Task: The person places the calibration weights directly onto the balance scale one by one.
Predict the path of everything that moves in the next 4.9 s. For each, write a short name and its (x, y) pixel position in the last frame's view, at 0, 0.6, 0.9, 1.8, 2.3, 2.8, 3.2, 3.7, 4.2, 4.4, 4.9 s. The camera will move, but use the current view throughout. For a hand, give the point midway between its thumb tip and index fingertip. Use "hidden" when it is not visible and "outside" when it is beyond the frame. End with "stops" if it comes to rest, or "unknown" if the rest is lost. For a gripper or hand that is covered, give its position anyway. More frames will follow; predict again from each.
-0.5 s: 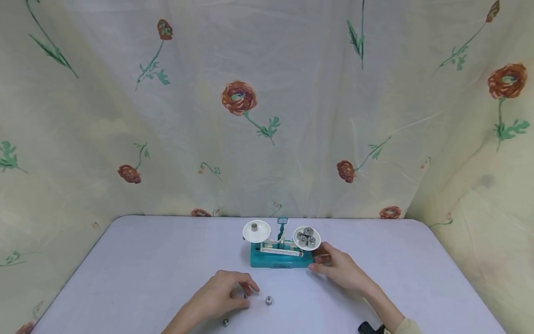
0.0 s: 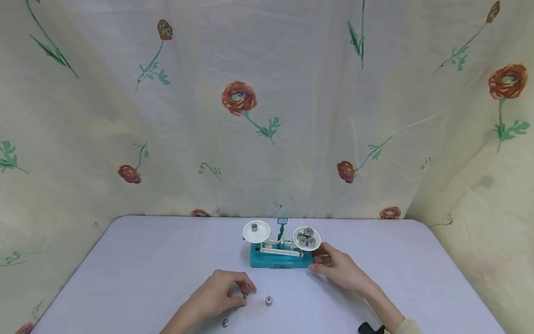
tiny silver calibration weight: (244, 296) (245, 296) (245, 295) (248, 282) (247, 266) (248, 261) (247, 250) (250, 242) (252, 237) stops
left hand: (260, 289) (257, 288) (256, 289) (258, 276) (256, 261) (256, 255) (255, 245) (259, 237) (261, 232) stops

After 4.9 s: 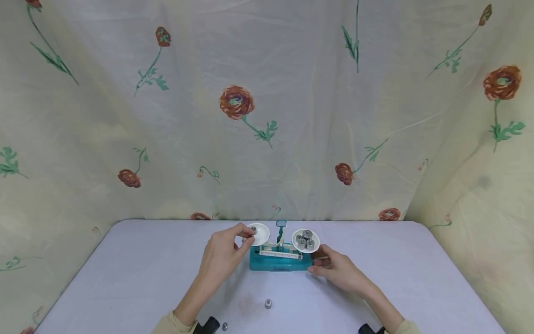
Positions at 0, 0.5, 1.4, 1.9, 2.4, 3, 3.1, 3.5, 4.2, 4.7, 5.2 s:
left hand: (261, 232) (260, 231) (260, 231) (255, 233) (254, 238) (256, 244) (256, 245) (263, 260) (273, 281) (277, 294) (278, 297)

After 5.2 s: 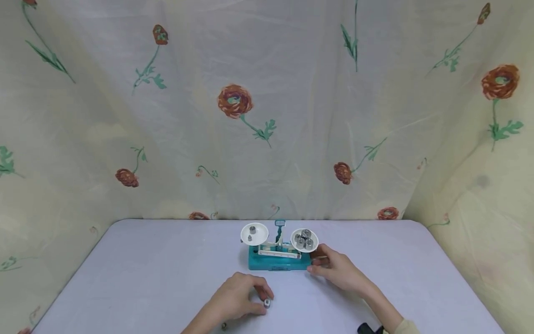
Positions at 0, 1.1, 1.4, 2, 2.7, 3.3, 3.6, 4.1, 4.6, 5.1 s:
larger silver calibration weight: (267, 302) (267, 302) (267, 293) (267, 277) (259, 247) (253, 235) stops
left hand: (276, 296) (275, 295) (275, 288) (277, 272) (267, 242) (263, 231) stops

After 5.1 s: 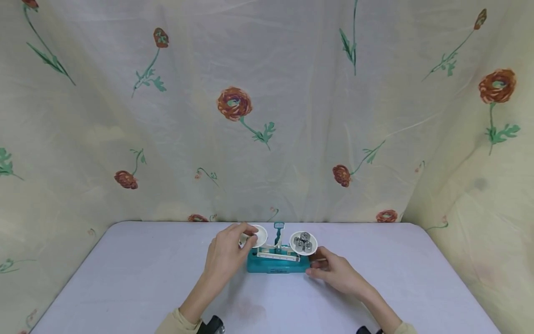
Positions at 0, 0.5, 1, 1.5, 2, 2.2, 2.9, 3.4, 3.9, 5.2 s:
small silver calibration weight: (222, 329) (222, 329) (222, 329) (222, 329) (222, 329) (222, 329) (222, 329) (222, 329) (222, 329) (230, 321)
left hand: (264, 231) (264, 231) (259, 236) (255, 248) (254, 257) (253, 259) (250, 280) (244, 299) (236, 313) (241, 312)

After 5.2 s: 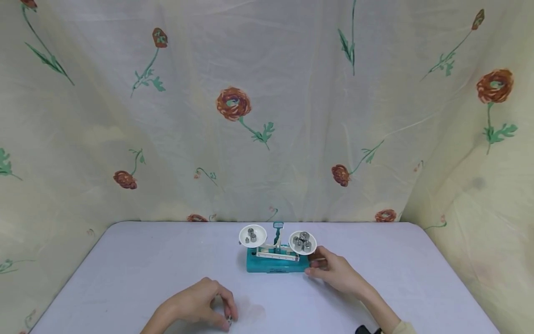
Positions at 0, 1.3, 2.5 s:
small silver calibration weight: (229, 321) (240, 271) hidden
left hand: (241, 312) (252, 266) unknown

